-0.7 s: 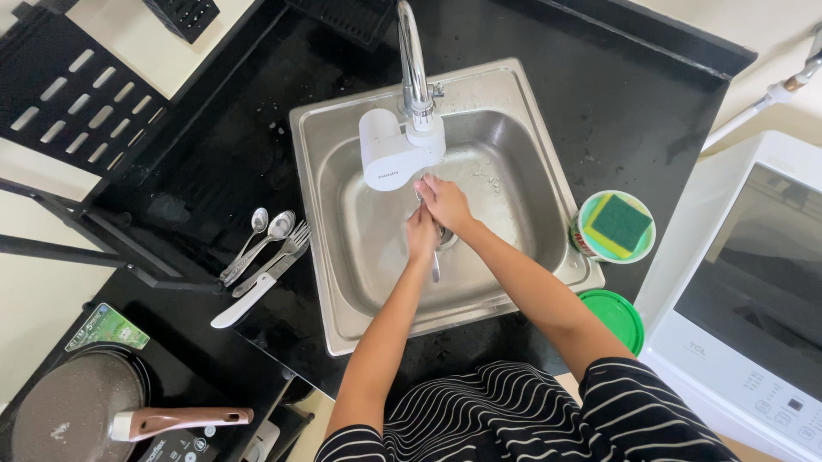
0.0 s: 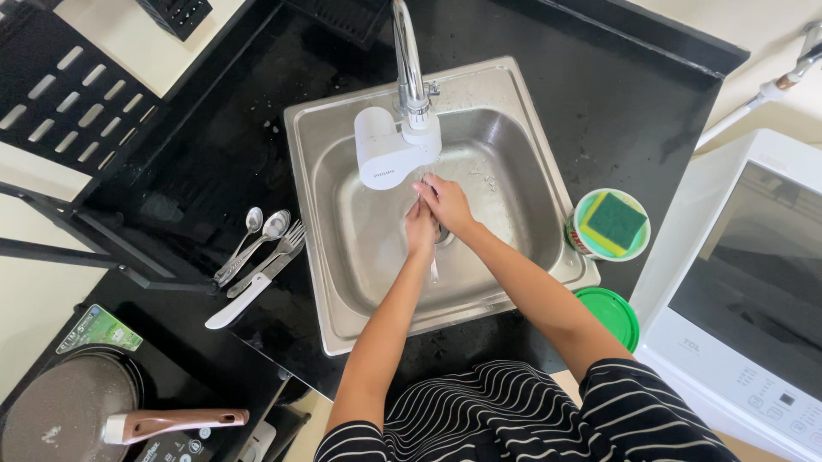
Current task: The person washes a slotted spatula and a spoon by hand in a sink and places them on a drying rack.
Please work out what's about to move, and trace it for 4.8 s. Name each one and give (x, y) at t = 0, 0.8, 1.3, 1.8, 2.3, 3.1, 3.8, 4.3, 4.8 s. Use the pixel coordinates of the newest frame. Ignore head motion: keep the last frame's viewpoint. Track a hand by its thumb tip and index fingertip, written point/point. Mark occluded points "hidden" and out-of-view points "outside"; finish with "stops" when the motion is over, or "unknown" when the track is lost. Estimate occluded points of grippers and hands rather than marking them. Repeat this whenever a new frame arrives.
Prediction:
metal spoon: (429, 228) (430, 224) (424, 223) (438, 218) (424, 200) (428, 202) (426, 204) (421, 227) (427, 204)
left hand: (422, 190)/(438, 197) (421, 183)/(433, 185) (419, 180)/(436, 189) (435, 190)/(446, 189) (425, 188)/(444, 207) (441, 215)/(454, 211) (430, 208)/(448, 217) (414, 189)/(429, 204) (428, 186)/(439, 199)
right hand: (402, 184)/(415, 189) (411, 169)/(420, 181) (399, 179)/(400, 177) (418, 156)/(417, 174) (404, 165)/(404, 166) (408, 164)/(409, 152) (401, 173)/(409, 178) (393, 189)/(394, 181) (414, 191)/(405, 190)

